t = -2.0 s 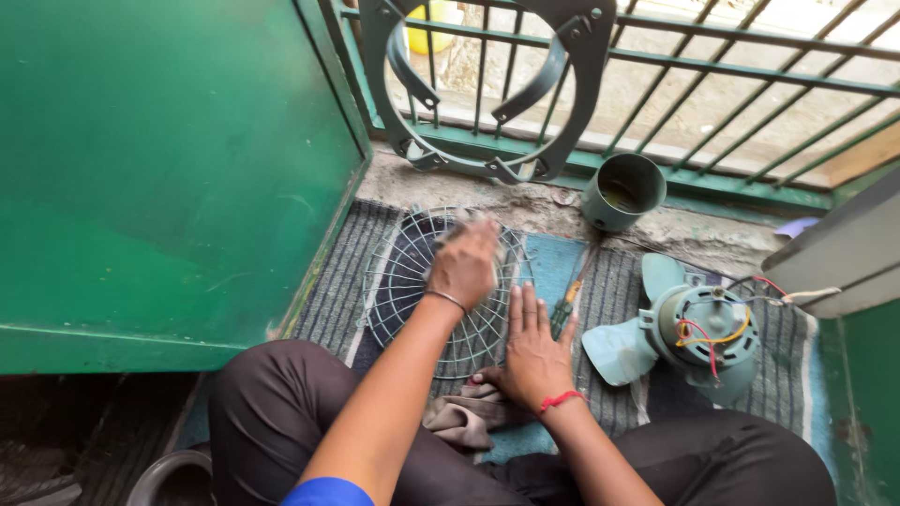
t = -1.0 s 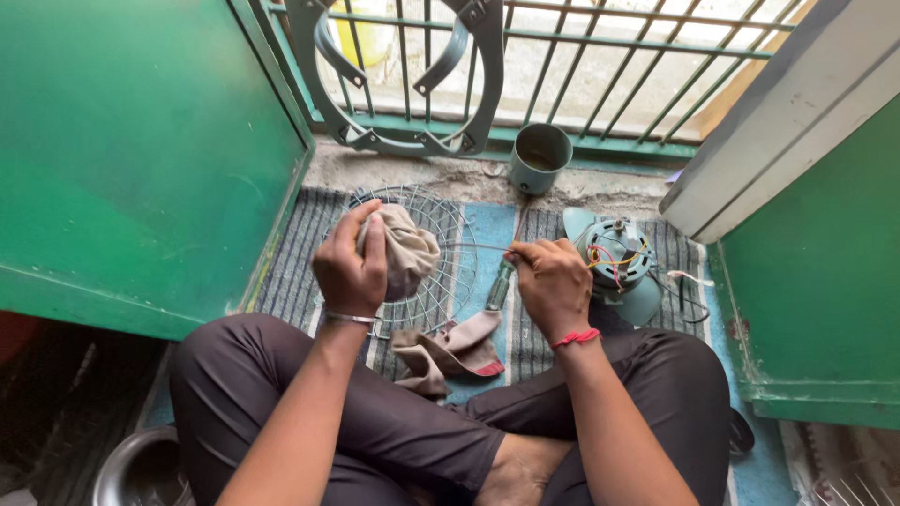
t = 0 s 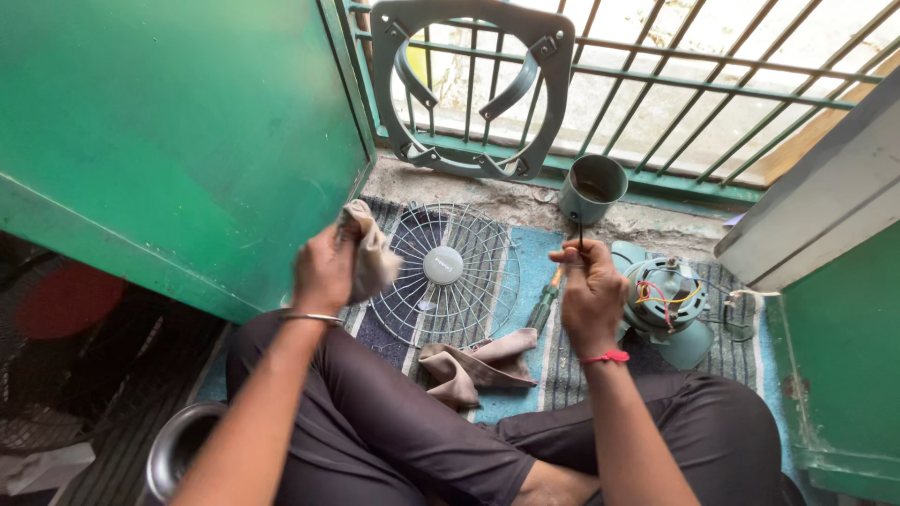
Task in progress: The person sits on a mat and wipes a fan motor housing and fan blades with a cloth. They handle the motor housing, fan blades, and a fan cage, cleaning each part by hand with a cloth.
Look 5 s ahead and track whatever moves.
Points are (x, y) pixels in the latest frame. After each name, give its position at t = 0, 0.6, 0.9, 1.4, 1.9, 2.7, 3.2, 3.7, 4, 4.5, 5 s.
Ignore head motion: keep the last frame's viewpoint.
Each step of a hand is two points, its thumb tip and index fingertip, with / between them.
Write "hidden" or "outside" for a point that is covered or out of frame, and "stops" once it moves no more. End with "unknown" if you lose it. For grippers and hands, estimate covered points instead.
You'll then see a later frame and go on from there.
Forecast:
beige wiping cloth: (368, 253) (512, 330) (499, 342) (599, 226) (750, 379) (490, 312) (512, 361) (372, 265) (458, 294) (665, 255) (797, 282)
black power cord: (579, 239) (533, 252) (583, 298) (669, 296) (791, 314) (679, 328) (641, 356) (425, 244) (367, 237) stops
left hand: (357, 228)/(366, 238) (511, 301)/(508, 306) (502, 319)/(497, 318) (603, 221)/(596, 219) (793, 361)/(792, 372) (488, 292)/(492, 295) (507, 341)/(526, 338) (384, 235)/(399, 229) (450, 261)/(465, 262) (652, 248)/(659, 231) (658, 319)/(658, 264)
right hand: (572, 247)/(565, 247) (546, 266)/(531, 253) (675, 279)/(682, 268) (801, 353)/(779, 346) (845, 340)/(817, 306) (885, 361)/(823, 351) (710, 345)/(686, 346) (449, 291)/(450, 258) (606, 288)/(598, 280) (730, 318)/(727, 293) (815, 276)/(836, 265)

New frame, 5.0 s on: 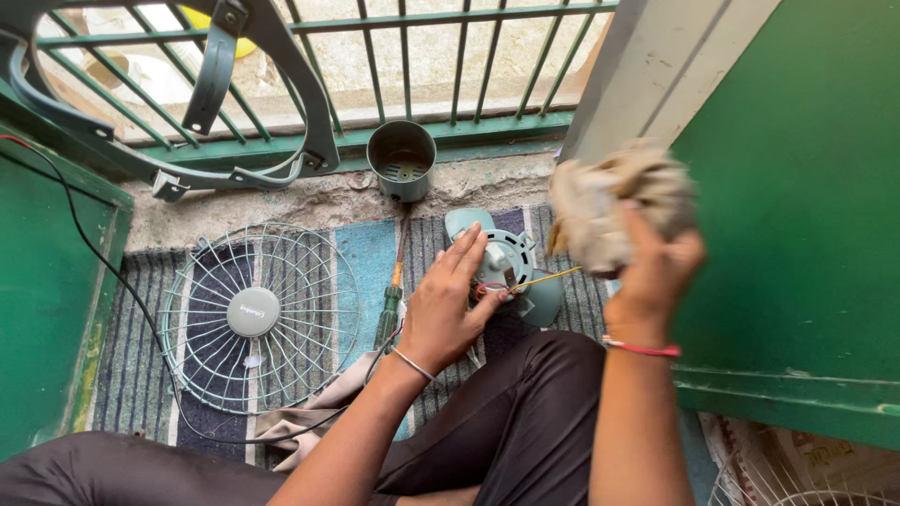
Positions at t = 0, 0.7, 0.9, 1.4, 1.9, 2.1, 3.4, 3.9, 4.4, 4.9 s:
beige wiping cloth: (619, 208) (489, 182) (516, 242) (574, 262) (532, 244) (520, 237) (413, 257) (419, 240) (360, 265) (373, 271)
pale blue fan motor with blades: (499, 267) (483, 263) (489, 265) (493, 265) (484, 258) (487, 263) (492, 271) (478, 273) (480, 282) (465, 267)
left hand: (501, 293)/(482, 231) (492, 290)/(474, 235) (489, 289)/(477, 242) (489, 307)/(475, 241) (482, 300)/(470, 238) (484, 302)/(471, 238) (460, 263)/(472, 224) (428, 275)/(437, 260) (330, 287)/(332, 254) (349, 305)/(348, 275)
right hand: (631, 199)/(649, 178) (509, 265)/(492, 219) (526, 297)/(508, 255) (549, 289)/(560, 235) (547, 311)/(515, 259) (540, 287)/(503, 240) (501, 293)/(510, 246) (510, 292)/(497, 255) (511, 246)/(515, 247) (477, 248)/(499, 265)

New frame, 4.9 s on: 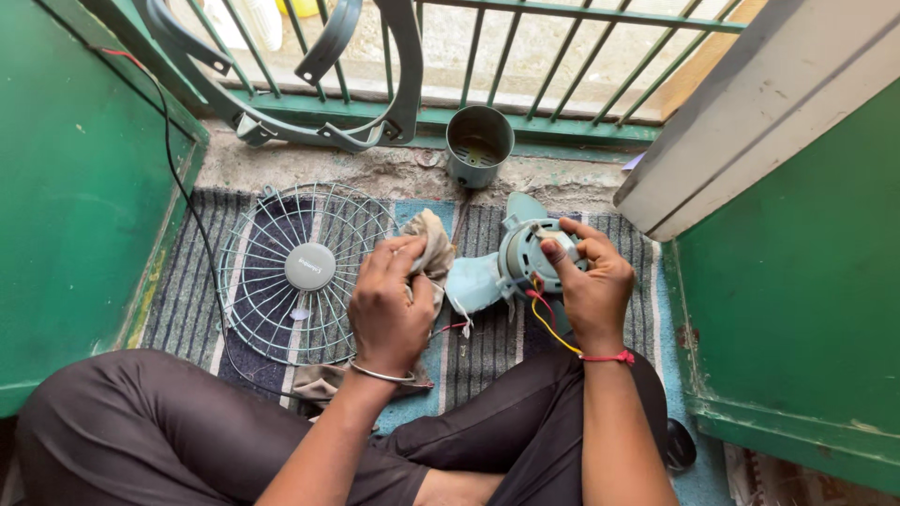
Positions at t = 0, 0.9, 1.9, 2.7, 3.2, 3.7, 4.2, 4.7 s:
beige wiping cloth: (427, 247) (394, 270) (394, 270) (394, 270) (394, 270) (394, 270) (394, 270) (406, 289)
pale blue fan motor with blades: (532, 259) (483, 261) (423, 281) (380, 304) (397, 315) (397, 342) (404, 361) (455, 349)
left hand: (417, 274)/(422, 245) (405, 324)/(422, 276) (357, 340)/(349, 278) (224, 257)/(322, 258) (337, 358)/(329, 303) (379, 411)/(371, 339) (377, 413)/(368, 330) (393, 319)/(359, 274)
right hand: (550, 242)/(565, 263) (588, 249)/(549, 279) (512, 248)/(472, 262) (479, 298)/(469, 322) (418, 301)/(424, 273) (391, 352)/(401, 347) (412, 352)/(424, 348) (469, 322)/(483, 305)

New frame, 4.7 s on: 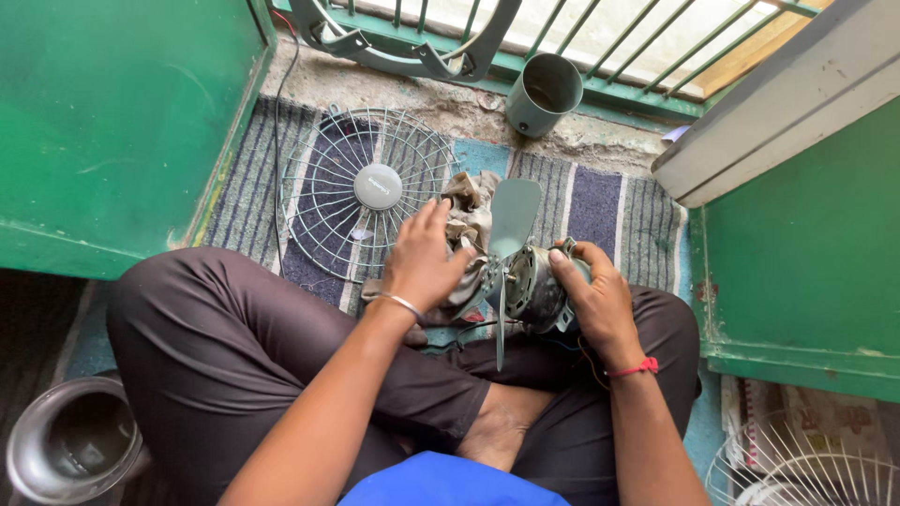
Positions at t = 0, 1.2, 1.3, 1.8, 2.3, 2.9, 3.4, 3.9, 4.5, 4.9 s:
beige wiping cloth: (465, 232) (459, 309) (459, 309) (443, 303) (485, 281) (480, 287) (470, 315) (452, 267) (455, 311) (458, 271)
pale blue fan motor with blades: (534, 282) (567, 295) (568, 296) (558, 296) (570, 293) (547, 285) (537, 300) (550, 296) (542, 306) (537, 287)
left hand: (482, 248)/(448, 203) (514, 303)/(535, 250) (519, 310)/(533, 258) (438, 269)/(468, 234) (564, 301)/(569, 231) (538, 321)/(560, 272) (551, 376)/(556, 370) (550, 296)/(543, 259) (537, 364)/(547, 323) (507, 231)/(509, 213)

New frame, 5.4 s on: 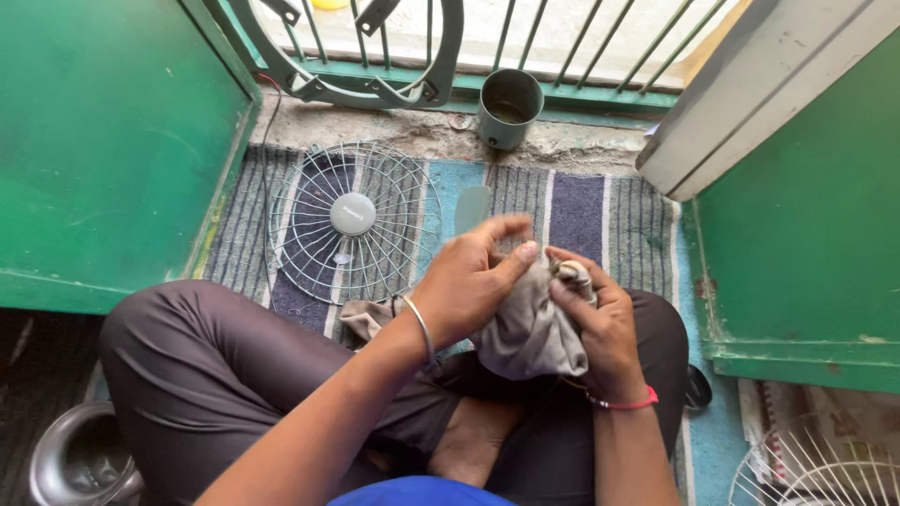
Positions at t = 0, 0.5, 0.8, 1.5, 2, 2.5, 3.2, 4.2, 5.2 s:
beige wiping cloth: (534, 320) (527, 273) (537, 244) (637, 227) (598, 246) (595, 251) (577, 230) (552, 253) (553, 254)
pale blue fan motor with blades: (509, 274) (491, 226) (475, 238) (524, 223) (520, 219) (510, 221) (498, 200) (508, 209) (503, 209)
left hand: (536, 261)/(529, 227) (472, 280)/(463, 284) (518, 254)/(511, 245) (541, 197)/(513, 149) (522, 156)/(492, 107) (472, 167)/(453, 184) (508, 229)/(468, 162) (480, 218)/(467, 166) (480, 228)/(462, 174)
right hand: (561, 281)/(555, 247) (618, 234)/(597, 215) (607, 195)/(587, 182) (672, 217)/(696, 181) (558, 207)/(566, 204) (547, 215)/(558, 210) (524, 184)/(530, 169) (512, 259)/(505, 247) (494, 251)/(497, 223)

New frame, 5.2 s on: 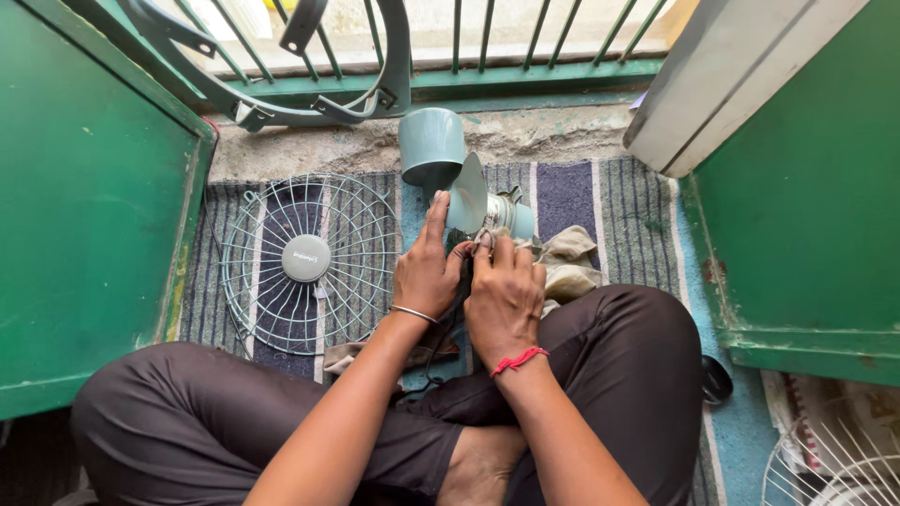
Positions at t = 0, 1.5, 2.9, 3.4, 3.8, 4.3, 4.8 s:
beige wiping cloth: (548, 267) (493, 305) (476, 308) (462, 273) (452, 275) (491, 285) (482, 251)
left hand: (468, 244)/(440, 190) (471, 246)/(439, 192) (469, 276)/(451, 254) (524, 236)/(531, 192) (528, 258)/(512, 208) (494, 296)/(513, 268) (538, 206)/(509, 190)
right hand: (484, 271)/(484, 240) (474, 289)/(469, 270) (492, 291)/(484, 282) (520, 257)/(532, 186) (529, 261)/(529, 194) (515, 258)/(532, 194) (530, 227)/(528, 206)

